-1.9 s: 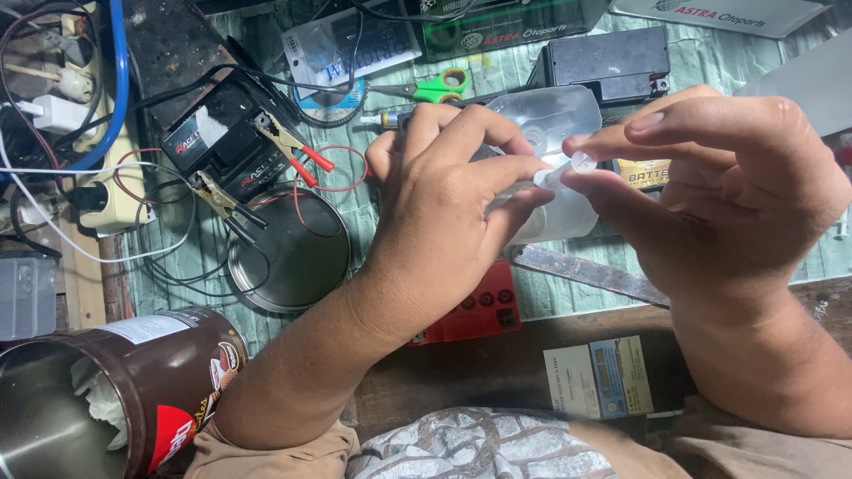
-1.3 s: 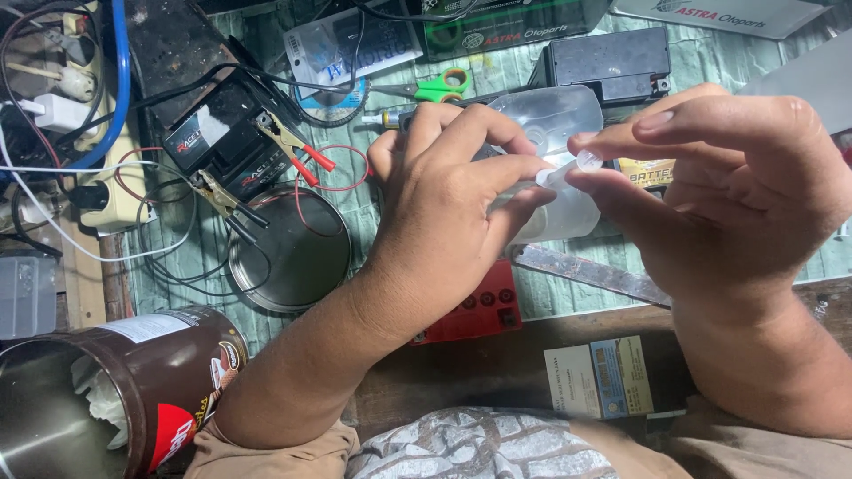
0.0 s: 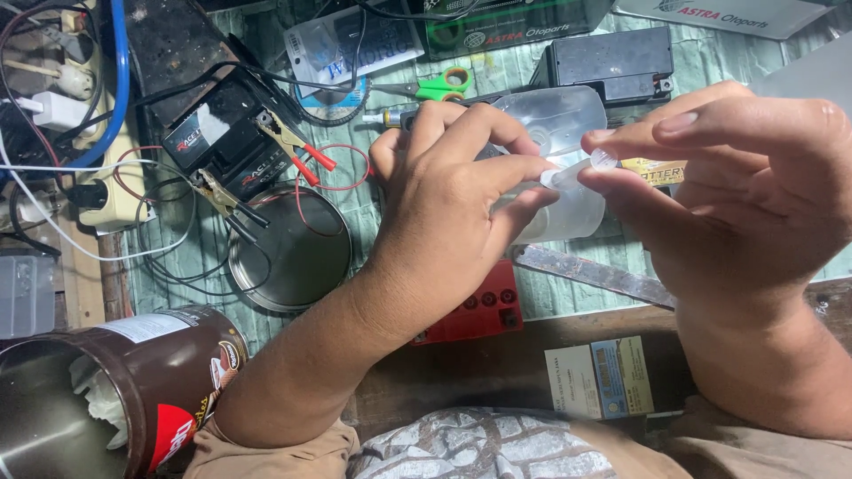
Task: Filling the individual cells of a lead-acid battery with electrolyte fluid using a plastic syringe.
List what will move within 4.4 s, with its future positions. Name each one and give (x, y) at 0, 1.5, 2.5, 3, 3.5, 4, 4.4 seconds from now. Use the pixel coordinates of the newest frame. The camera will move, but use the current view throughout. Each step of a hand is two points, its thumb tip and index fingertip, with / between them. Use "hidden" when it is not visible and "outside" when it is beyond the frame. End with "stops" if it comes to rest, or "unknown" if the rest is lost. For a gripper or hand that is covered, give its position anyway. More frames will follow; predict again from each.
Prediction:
small clear plastic syringe: (570, 172) (562, 184) (520, 308) (493, 314) (489, 311) stops
left hand: (550, 197)/(547, 177) (568, 198)/(546, 180) (505, 335)/(512, 306) (487, 326)/(495, 304) (483, 321)/(492, 300) stops
right hand: (573, 173)/(674, 137) (548, 214)/(584, 155) (525, 319)/(542, 285) (508, 340)/(512, 313) (500, 333)/(507, 309) (502, 337)/(492, 308) (497, 330)/(495, 306)

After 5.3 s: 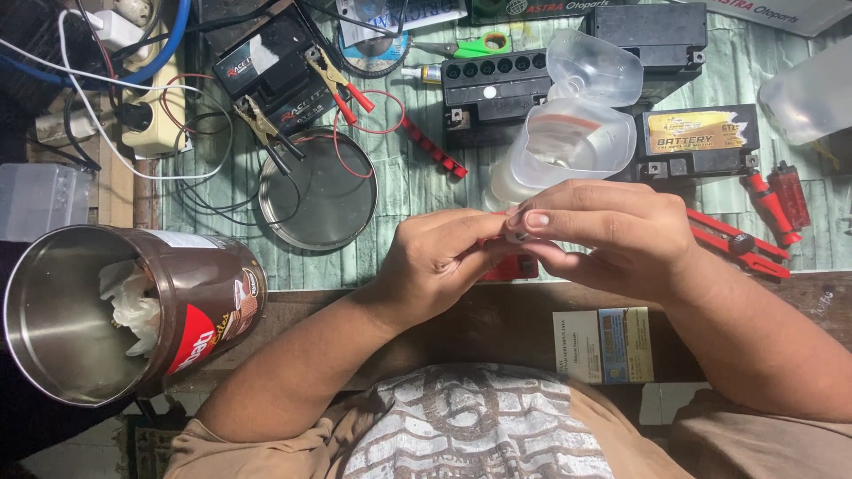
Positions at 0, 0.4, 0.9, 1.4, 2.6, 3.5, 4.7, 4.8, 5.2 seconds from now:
right hand: (522, 247)/(528, 220) (523, 247)/(527, 220) (538, 248)/(524, 215) (538, 239)/(530, 211) (536, 245)/(529, 212) stops

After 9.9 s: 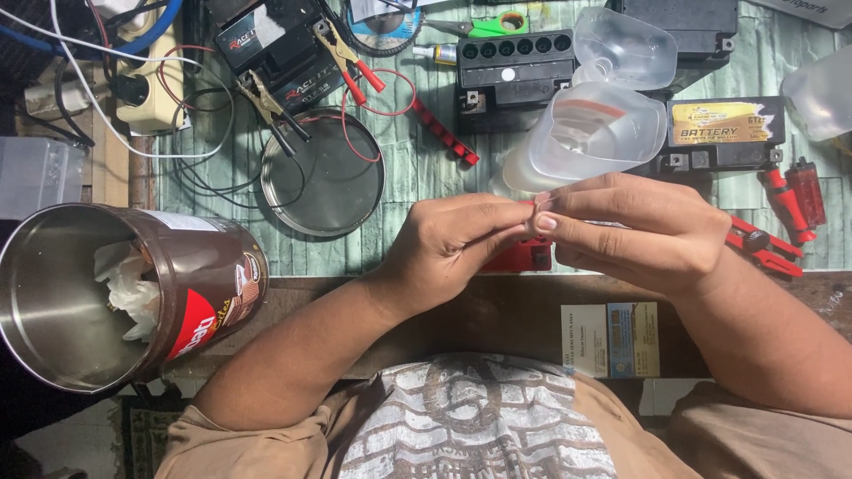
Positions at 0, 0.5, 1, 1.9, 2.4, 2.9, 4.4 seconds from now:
small clear plastic syringe: (534, 222) (533, 223) (533, 222) (570, 206) (699, 128) (632, 82) (611, 93)
left hand: (523, 235)/(541, 214) (522, 235)/(539, 215) (520, 233)/(538, 213) (554, 260)/(580, 231) (667, 148)/(704, 99) (648, 97)/(641, 61) (597, 113)/(628, 83)
right hand: (549, 242)/(543, 218) (548, 242)/(540, 218) (548, 239)/(539, 218) (612, 259)/(587, 249) (708, 135)/(741, 124) (631, 95)/(642, 62) (616, 103)/(621, 99)

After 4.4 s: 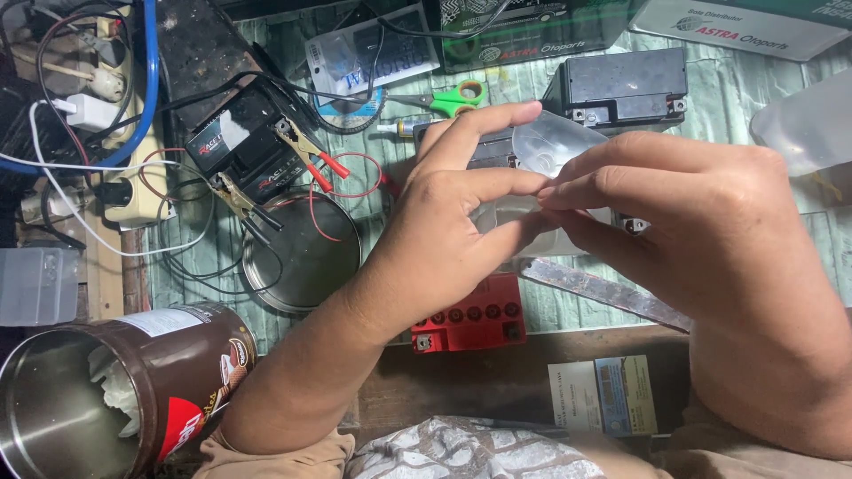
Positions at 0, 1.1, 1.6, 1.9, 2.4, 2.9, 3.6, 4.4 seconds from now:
left hand: (540, 211)/(562, 188) (555, 213)/(556, 201) (552, 214)/(555, 198) (551, 214)/(551, 198) (554, 215)/(552, 200) (550, 216)/(550, 198) (550, 224)/(558, 184) (538, 219)/(568, 143)
right hand: (552, 209)/(554, 208) (552, 195)/(554, 196) (552, 192)/(550, 193) (548, 197)/(551, 193) (546, 201)/(557, 188) (548, 191)/(557, 185) (557, 186)/(564, 195) (556, 195)/(563, 198)

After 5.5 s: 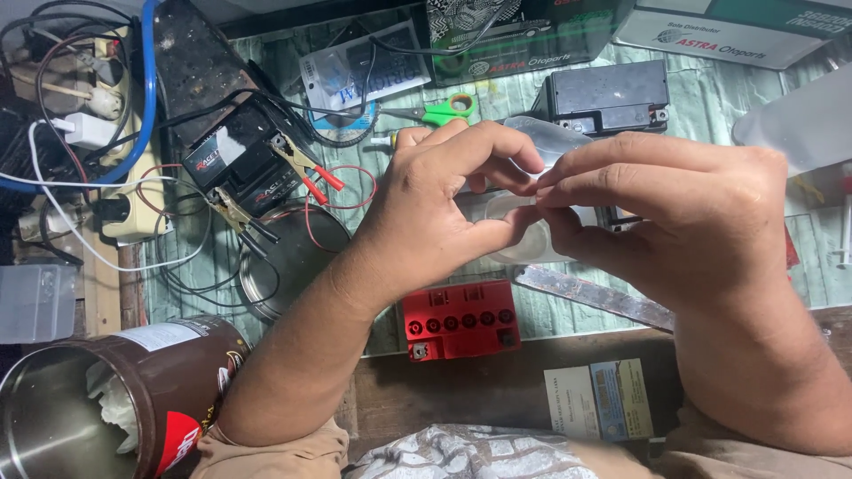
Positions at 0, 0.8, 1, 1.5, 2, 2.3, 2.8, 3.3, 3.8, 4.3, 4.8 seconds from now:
right hand: (534, 196)/(541, 200) (539, 188)/(556, 176) (527, 199)/(558, 175) (525, 201)/(545, 199) (532, 190)/(553, 197) stops

